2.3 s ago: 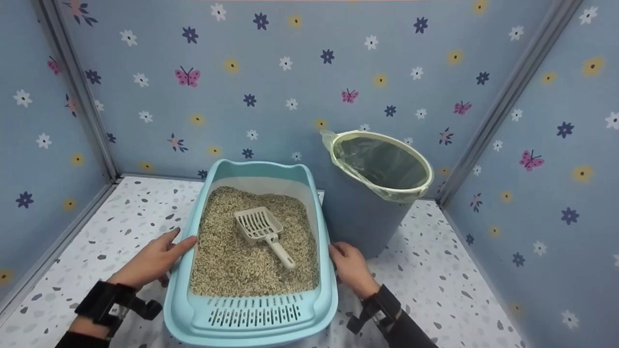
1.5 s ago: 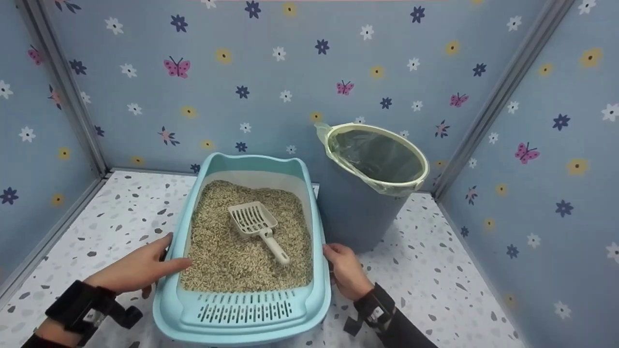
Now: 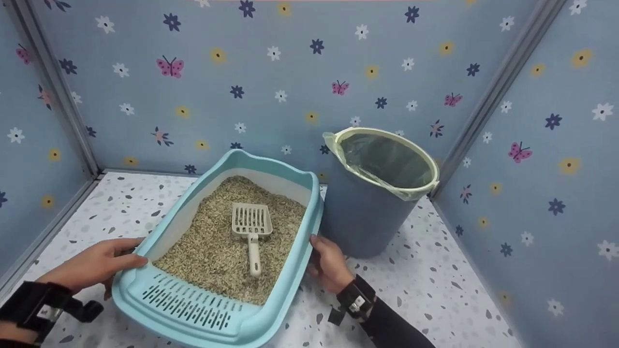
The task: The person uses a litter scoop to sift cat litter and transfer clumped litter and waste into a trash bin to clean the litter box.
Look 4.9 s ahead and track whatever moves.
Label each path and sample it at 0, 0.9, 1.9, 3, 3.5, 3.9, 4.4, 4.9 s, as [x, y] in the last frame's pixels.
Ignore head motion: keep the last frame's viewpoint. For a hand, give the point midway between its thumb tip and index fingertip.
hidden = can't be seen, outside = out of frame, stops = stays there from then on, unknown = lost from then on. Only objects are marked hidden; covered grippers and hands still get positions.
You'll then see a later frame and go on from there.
left hand: [143, 245] [133, 244] [123, 227] [128, 236] [132, 269] [130, 251] [123, 259] [119, 238]
right hand: [301, 234] [305, 233] [315, 242] [326, 245] [329, 237] [330, 249] [323, 231] [325, 245]

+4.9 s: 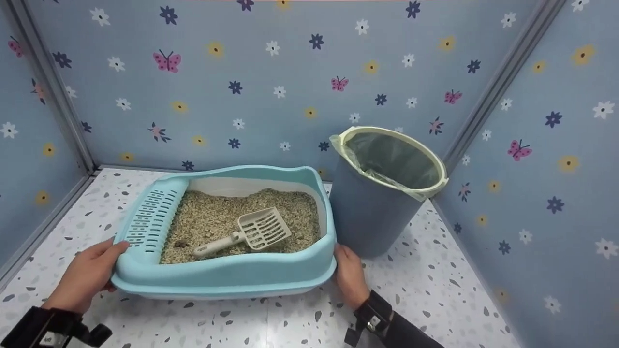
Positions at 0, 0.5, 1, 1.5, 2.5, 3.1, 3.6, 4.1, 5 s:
light blue litter box: [230, 232] [230, 232] [229, 234] [228, 235] [235, 238] [239, 242] [242, 241] [246, 243] [253, 247]
left hand: [116, 235] [124, 249] [114, 232] [129, 246] [155, 229] [160, 225] [157, 215] [167, 215] [179, 215]
right hand: [324, 242] [321, 228] [316, 249] [318, 230] [327, 237] [324, 239] [323, 244] [314, 235] [322, 256]

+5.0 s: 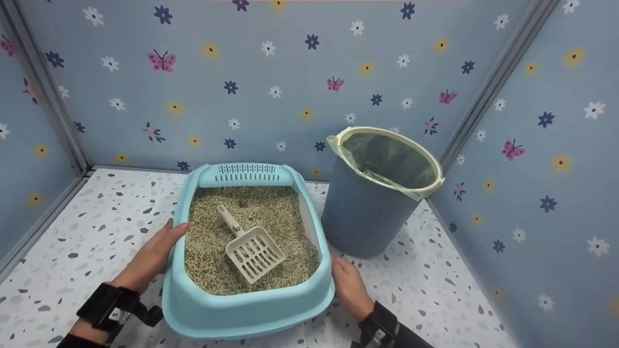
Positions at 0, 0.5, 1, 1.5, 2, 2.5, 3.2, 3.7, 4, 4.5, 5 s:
beige slotted litter scoop: [250, 247] [250, 247] [250, 247] [248, 248] [243, 256] [238, 202] [219, 204] [220, 202] [220, 202] [241, 197] [242, 204]
right hand: [318, 256] [328, 258] [259, 208] [231, 236] [252, 229] [262, 190] [250, 205] [246, 204] [247, 205] [266, 210] [274, 215]

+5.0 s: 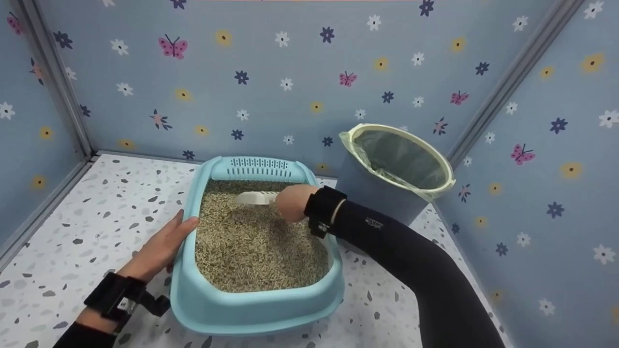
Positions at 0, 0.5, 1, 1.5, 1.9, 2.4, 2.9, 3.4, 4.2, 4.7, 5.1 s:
beige slotted litter scoop: [259, 198] [237, 197] [263, 191] [276, 197] [275, 195] [294, 205] [313, 215] [304, 223] [287, 223] [279, 224] [277, 226]
right hand: [282, 209] [250, 191] [274, 203] [291, 202] [294, 191] [284, 179] [290, 183] [304, 189] [295, 192] [288, 208] [283, 214]

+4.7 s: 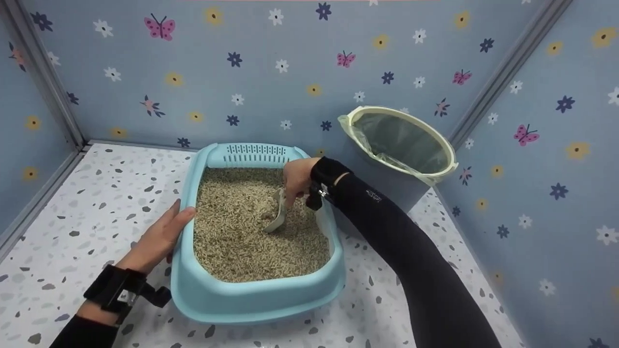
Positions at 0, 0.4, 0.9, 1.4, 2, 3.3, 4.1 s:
beige slotted litter scoop: [278, 212] [276, 213] [252, 214] [243, 213] [239, 212] [238, 186] [256, 179]
right hand: [286, 195] [282, 201] [260, 210] [247, 207] [243, 209] [257, 189] [278, 186]

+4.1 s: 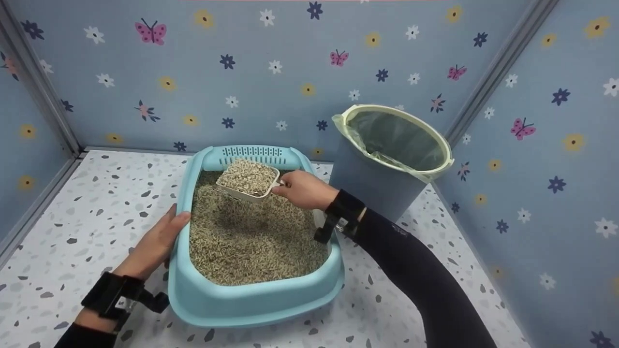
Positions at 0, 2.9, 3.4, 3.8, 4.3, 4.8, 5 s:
beige slotted litter scoop: [251, 181] [279, 188] [288, 195] [287, 196] [285, 193] [285, 198] [276, 197]
right hand: [274, 188] [305, 197] [307, 198] [311, 203] [312, 203] [312, 205] [304, 206]

